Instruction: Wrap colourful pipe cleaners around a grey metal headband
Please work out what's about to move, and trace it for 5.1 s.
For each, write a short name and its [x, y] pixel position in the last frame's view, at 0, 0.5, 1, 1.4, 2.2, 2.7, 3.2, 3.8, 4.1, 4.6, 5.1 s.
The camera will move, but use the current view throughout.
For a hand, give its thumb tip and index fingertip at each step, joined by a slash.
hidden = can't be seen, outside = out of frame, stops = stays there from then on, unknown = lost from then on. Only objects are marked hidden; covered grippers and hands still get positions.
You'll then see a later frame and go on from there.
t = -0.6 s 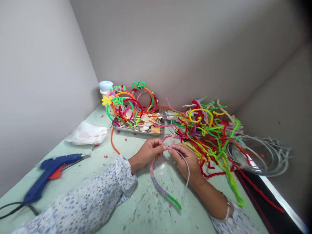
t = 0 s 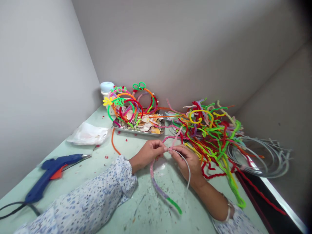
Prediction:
light pink pipe cleaner: [174, 141] [175, 140] [176, 145] [177, 146] [176, 153] [175, 148] [176, 152] [176, 160] [175, 163] [177, 159] [175, 162]
right hand: [171, 152]/[170, 150] [172, 151]/[171, 152] [171, 151]/[171, 151] [171, 152]/[170, 152] [172, 152]/[169, 153] [172, 151]/[171, 146] [174, 151]/[172, 148] [172, 151]/[171, 151] [173, 151]/[171, 151] [176, 148]/[175, 149] [172, 148]/[171, 150]

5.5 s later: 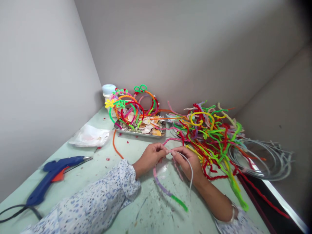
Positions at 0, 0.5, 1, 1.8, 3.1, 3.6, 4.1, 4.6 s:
light pink pipe cleaner: [175, 163] [172, 155] [170, 153] [169, 152] [170, 154] [168, 148] [171, 149] [173, 144]

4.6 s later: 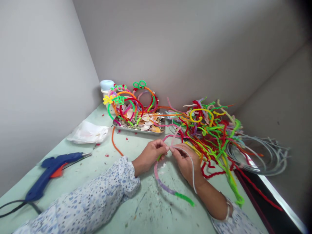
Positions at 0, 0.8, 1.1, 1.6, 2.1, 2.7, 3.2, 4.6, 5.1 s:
light pink pipe cleaner: [173, 140] [171, 141] [170, 141] [169, 141] [166, 142] [165, 155] [170, 154] [172, 159] [171, 158]
left hand: [171, 147]/[166, 150] [171, 148]/[166, 151] [171, 149]/[167, 152] [171, 149]/[167, 152] [171, 151]/[170, 152] [169, 155]/[167, 155] [170, 146]/[165, 149] [171, 147]/[171, 148] [170, 144]/[168, 148]
right hand: [173, 149]/[171, 150] [173, 149]/[172, 150] [173, 149]/[172, 150] [172, 149]/[172, 149] [173, 150]/[172, 149] [172, 152]/[171, 152] [175, 145]/[173, 149] [171, 152]/[173, 159] [172, 151]/[173, 154]

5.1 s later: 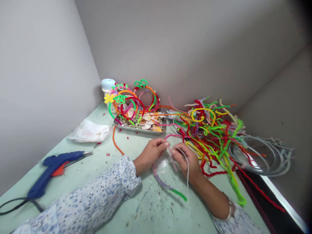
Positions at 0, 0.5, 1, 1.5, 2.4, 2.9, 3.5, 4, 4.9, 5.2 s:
grey headband partly wrapped in colourful pipe cleaners: [158, 157] [158, 156] [159, 157] [160, 159] [161, 154] [159, 154] [160, 153] [158, 150] [160, 156] [160, 156]
light pink pipe cleaner: [172, 157] [172, 155] [171, 152] [172, 150] [169, 146] [170, 148] [172, 147] [168, 142] [172, 142] [172, 142]
left hand: [171, 143]/[169, 148] [170, 144]/[168, 148] [170, 145]/[170, 148] [171, 147]/[169, 150] [171, 146]/[167, 150] [171, 148]/[169, 151] [169, 150]/[168, 152] [169, 143]/[165, 146] [170, 145]/[167, 148] [171, 145]/[167, 148]
right hand: [173, 151]/[174, 154] [177, 148]/[177, 147] [177, 147]/[178, 148] [176, 147]/[177, 149] [175, 146]/[173, 145] [175, 148]/[173, 148] [176, 149]/[173, 149] [180, 145]/[180, 141] [174, 146]/[173, 146] [174, 146]/[173, 147]

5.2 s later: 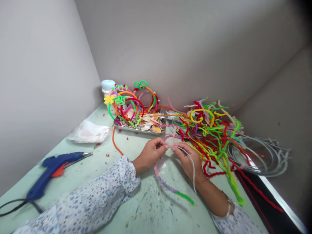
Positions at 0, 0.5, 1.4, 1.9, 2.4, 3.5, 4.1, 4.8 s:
light pink pipe cleaner: [171, 143] [172, 144] [170, 144] [169, 150] [169, 152] [171, 156] [172, 155] [171, 153]
left hand: [170, 146]/[166, 149] [170, 147]/[166, 150] [171, 149]/[167, 152] [171, 150]/[167, 153] [169, 153]/[166, 155] [170, 144]/[167, 149] [169, 144]/[166, 148] [170, 146]/[168, 150]

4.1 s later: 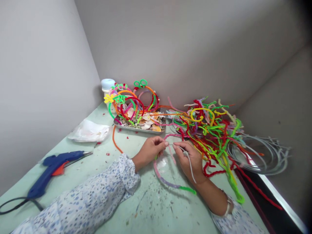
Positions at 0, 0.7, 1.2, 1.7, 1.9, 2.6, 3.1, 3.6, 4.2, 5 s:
light pink pipe cleaner: [172, 154] [171, 151] [172, 149] [169, 146] [169, 146] [170, 146] [170, 147] [169, 143] [168, 145] [169, 146]

